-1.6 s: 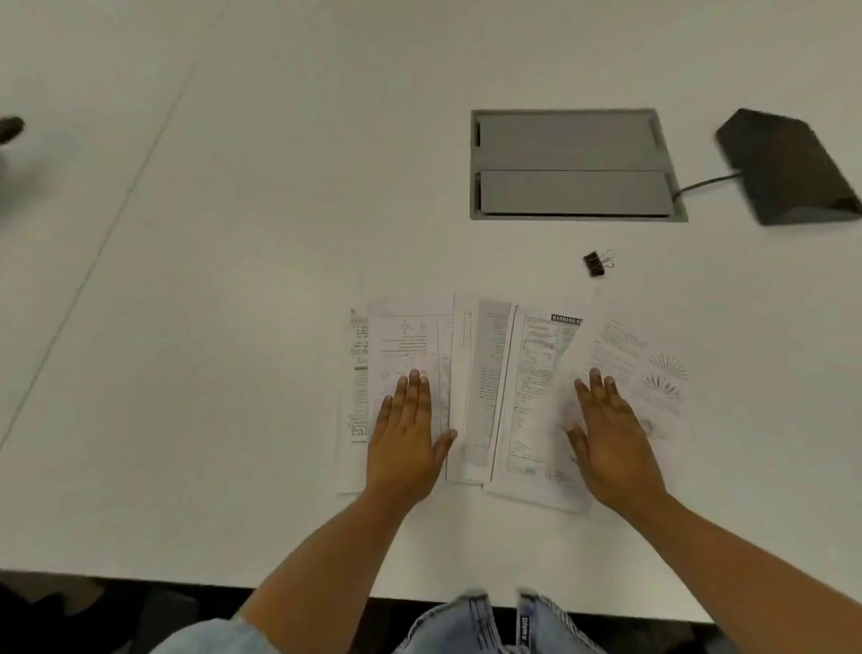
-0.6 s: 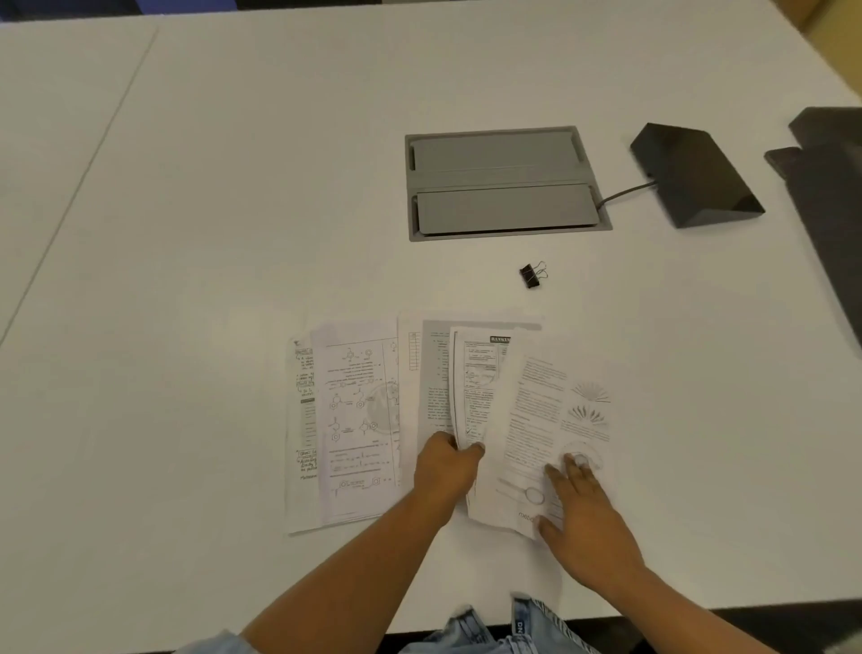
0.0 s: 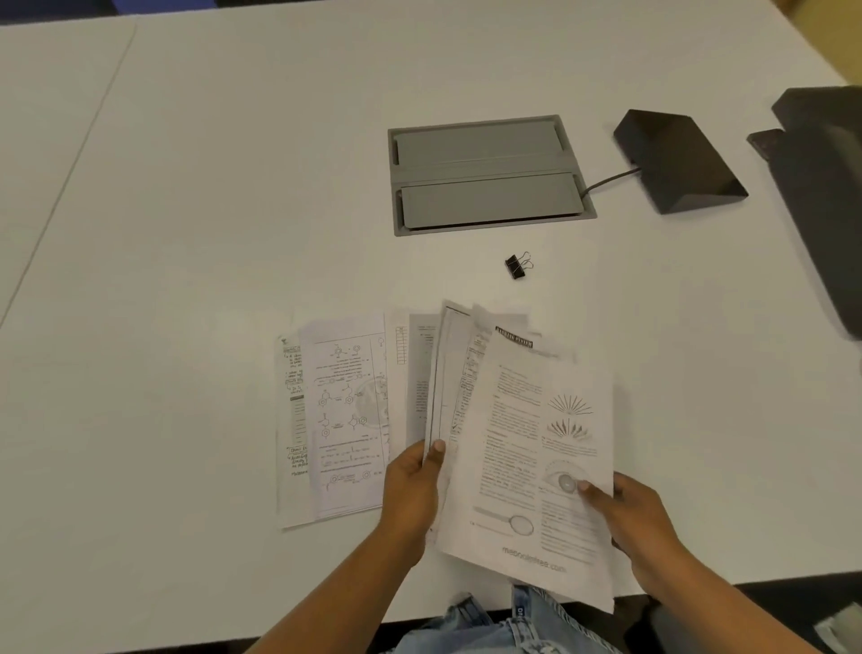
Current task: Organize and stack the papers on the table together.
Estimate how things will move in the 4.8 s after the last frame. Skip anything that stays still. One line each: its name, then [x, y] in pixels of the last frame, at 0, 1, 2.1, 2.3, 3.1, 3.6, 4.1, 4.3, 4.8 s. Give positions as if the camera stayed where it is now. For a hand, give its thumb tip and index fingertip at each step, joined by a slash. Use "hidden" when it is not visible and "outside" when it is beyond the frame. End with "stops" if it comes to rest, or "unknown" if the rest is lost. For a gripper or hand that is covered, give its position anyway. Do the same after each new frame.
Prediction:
stack of printed papers: [523, 456] [512, 448] [316, 497] [295, 501] [402, 435] [392, 451] [331, 475] [315, 477] [324, 471]
left hand: [443, 445]/[456, 441] [425, 424]/[453, 429] [269, 512]/[279, 511] [246, 519]/[254, 517] [317, 469]/[325, 461] [337, 464]/[339, 449] [277, 490]/[286, 481] [262, 494]/[269, 483] [274, 484]/[280, 474]
right hand: [574, 479]/[574, 476] [559, 460]/[555, 433] [495, 440]/[534, 425] [525, 437]/[538, 433] [495, 451]/[495, 436] [484, 445]/[483, 446] [491, 434]/[521, 425] [515, 427]/[534, 433] [561, 433]/[581, 424]

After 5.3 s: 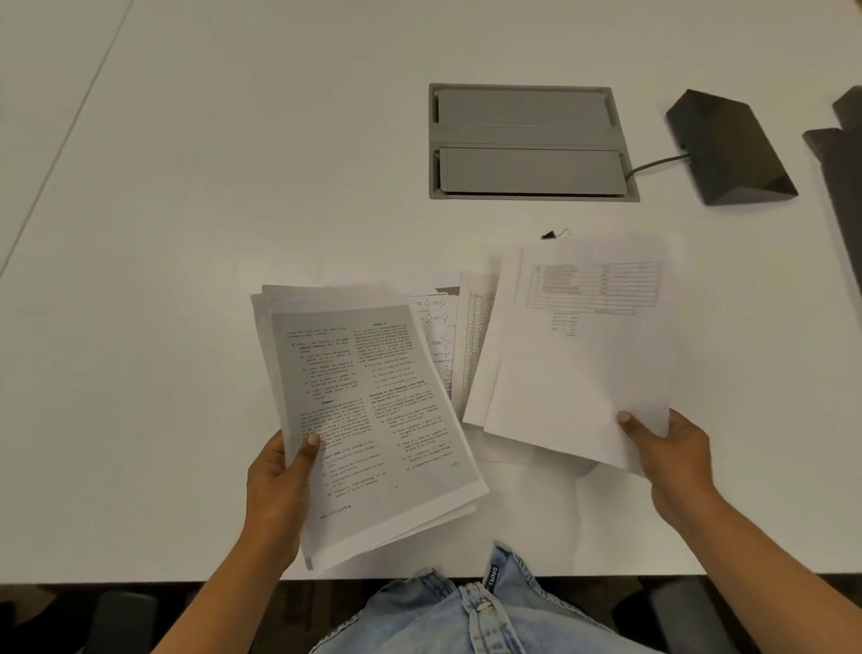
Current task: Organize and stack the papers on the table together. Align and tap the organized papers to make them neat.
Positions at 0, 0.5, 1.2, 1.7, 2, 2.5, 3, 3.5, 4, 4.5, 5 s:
stack of printed papers: [366, 421] [478, 406] [498, 404] [504, 417] [529, 422] [542, 434] [537, 431] [537, 429] stops
left hand: [316, 428]/[321, 419] [394, 421]/[388, 405] [417, 429]/[420, 410] [434, 434]/[449, 420] [374, 397]/[360, 398] [385, 412]/[336, 391] [352, 380]/[358, 398] [346, 378]/[354, 381] [337, 393]/[330, 390] [332, 390]/[319, 389] [270, 385]/[270, 377]
right hand: [619, 410]/[628, 399] [558, 450]/[557, 437] [550, 452]/[582, 409] [557, 438]/[548, 424] [577, 438]/[572, 425] [592, 456]/[583, 432] [596, 458]/[582, 432] [593, 449]/[580, 427] [595, 450]/[577, 428] [586, 443]/[579, 429] [584, 436]/[580, 422]

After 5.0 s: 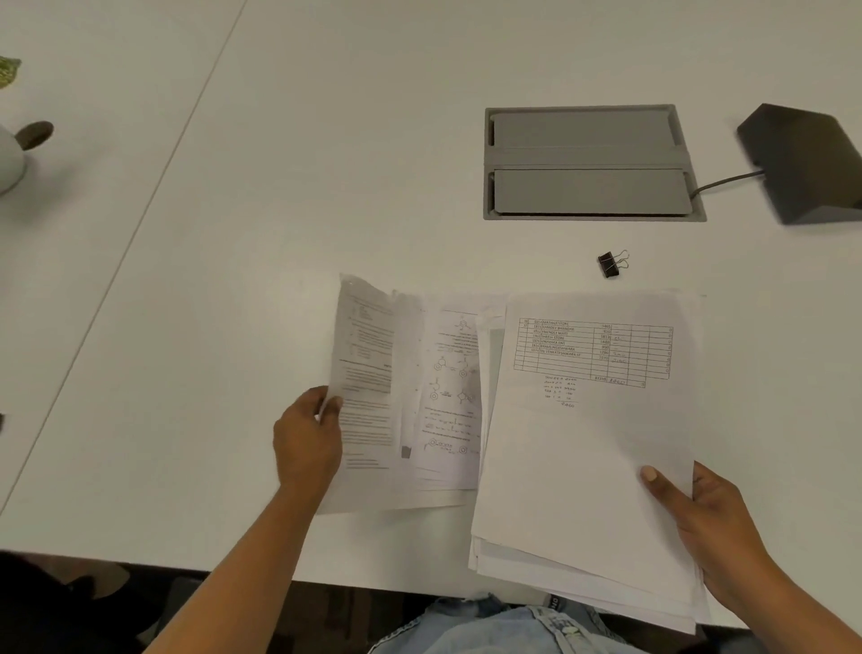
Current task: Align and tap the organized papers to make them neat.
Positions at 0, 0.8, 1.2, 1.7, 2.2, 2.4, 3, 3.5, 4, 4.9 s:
stack of printed papers: [589, 450] [556, 435] [505, 420] [511, 426] [371, 422] [373, 434] [374, 440] [378, 439] [400, 435] [400, 433]
left hand: [331, 396]/[331, 388] [270, 373]/[267, 362] [421, 403]/[418, 393] [458, 429]/[452, 406] [340, 438]/[335, 419] [341, 447]/[338, 428] [343, 453]/[338, 433] [348, 454]/[343, 434] [369, 445]/[362, 424] [373, 441]/[368, 423]
right hand: [644, 467]/[641, 453] [608, 453]/[605, 441] [571, 448]/[567, 431] [607, 423]/[574, 421] [598, 460]/[668, 459] [602, 465]/[677, 460] [528, 445]/[549, 399] [662, 470]/[653, 425] [630, 456]/[674, 444] [620, 436]/[691, 450]

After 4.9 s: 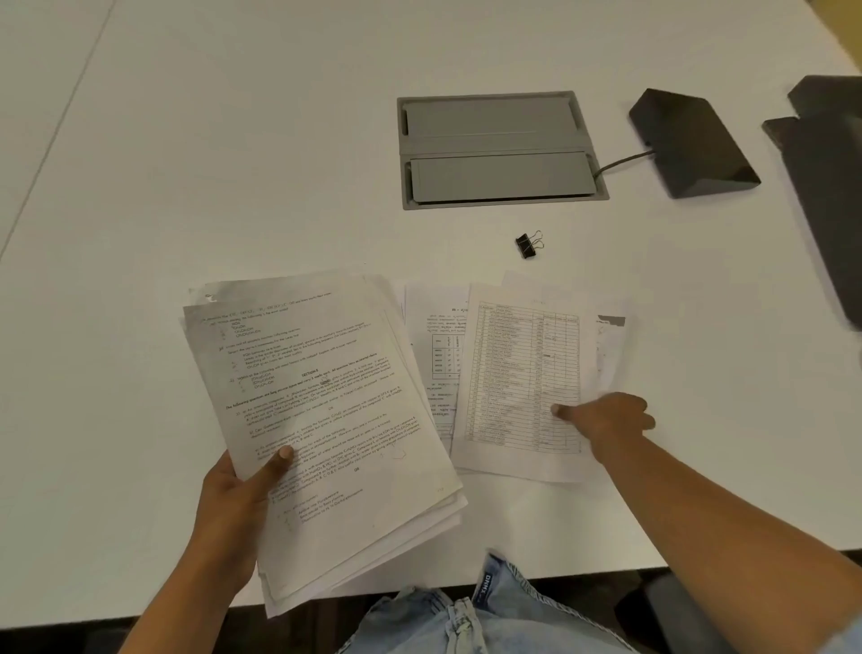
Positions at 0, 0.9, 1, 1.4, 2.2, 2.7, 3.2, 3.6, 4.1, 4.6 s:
stack of printed papers: [325, 434] [430, 392] [432, 396] [442, 398] [451, 344] [444, 351] [419, 390] [323, 446] [302, 454] [397, 432]
left hand: [295, 446]/[288, 428] [331, 407]/[342, 392] [347, 410]/[352, 390] [341, 435]/[344, 405] [395, 366]/[375, 324] [401, 341]/[382, 311] [367, 396]/[366, 374] [285, 441]/[282, 427] [263, 449]/[261, 434] [296, 425]/[322, 415]
right hand: [547, 408]/[611, 412] [536, 390]/[521, 378] [526, 390]/[511, 381] [573, 372]/[557, 360] [491, 354]/[498, 309] [485, 361]/[492, 322] [483, 388]/[464, 379] [493, 417]/[551, 404] [537, 397]/[548, 386] [463, 472]/[457, 449]

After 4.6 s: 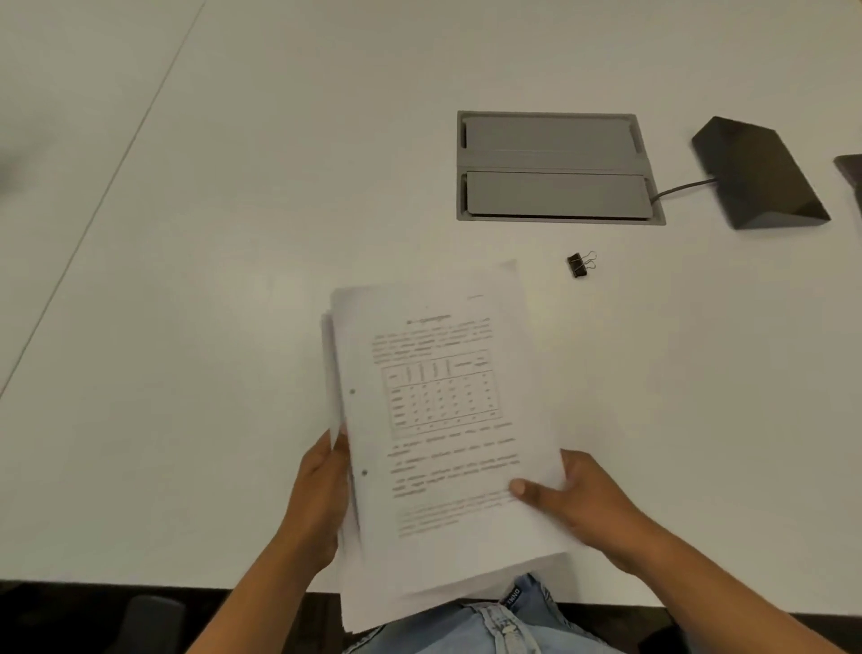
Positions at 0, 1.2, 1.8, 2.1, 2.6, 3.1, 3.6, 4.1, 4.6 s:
stack of printed papers: [447, 438] [549, 433] [587, 450] [583, 446] [598, 440] [632, 440] [527, 396] [534, 401] [580, 438]
left hand: [352, 420]/[375, 414] [415, 410]/[387, 407] [411, 443]/[391, 438] [401, 432]/[397, 437] [413, 430]/[407, 421] [331, 412]/[350, 400] [427, 416]/[443, 424] [485, 419]/[475, 390] [465, 419]/[426, 419]
right hand: [512, 485]/[505, 462] [602, 445]/[594, 434] [648, 468]/[633, 452] [649, 471]/[630, 449] [659, 457]/[645, 445] [693, 457]/[684, 449] [603, 434]/[588, 425] [607, 434]/[590, 416] [647, 455]/[632, 436]

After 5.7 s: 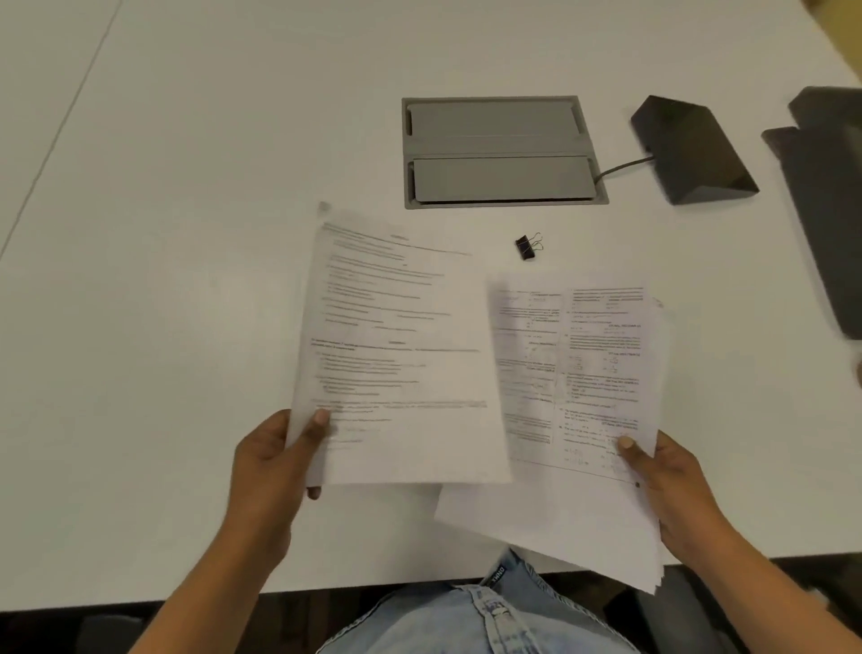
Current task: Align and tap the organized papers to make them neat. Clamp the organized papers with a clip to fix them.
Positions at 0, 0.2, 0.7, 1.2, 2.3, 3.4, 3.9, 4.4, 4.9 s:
stack of printed papers: [566, 425] [491, 404] [481, 394] [505, 308] [505, 247] [496, 227] [486, 269] [469, 318] [460, 338]
left hand: [324, 413]/[334, 419] [399, 422]/[406, 434] [422, 371]/[428, 357] [447, 324]/[423, 281] [455, 266]/[443, 227] [454, 247]/[441, 211] [449, 286]/[445, 267] [425, 251]/[432, 253] [416, 273]/[424, 274]
right hand: [621, 429]/[611, 419] [566, 424]/[557, 408] [585, 373]/[544, 376] [535, 328]/[541, 293] [535, 275]/[550, 233] [520, 260]/[529, 218] [520, 281]/[521, 281] [507, 317]/[506, 321] [533, 231]/[544, 232]

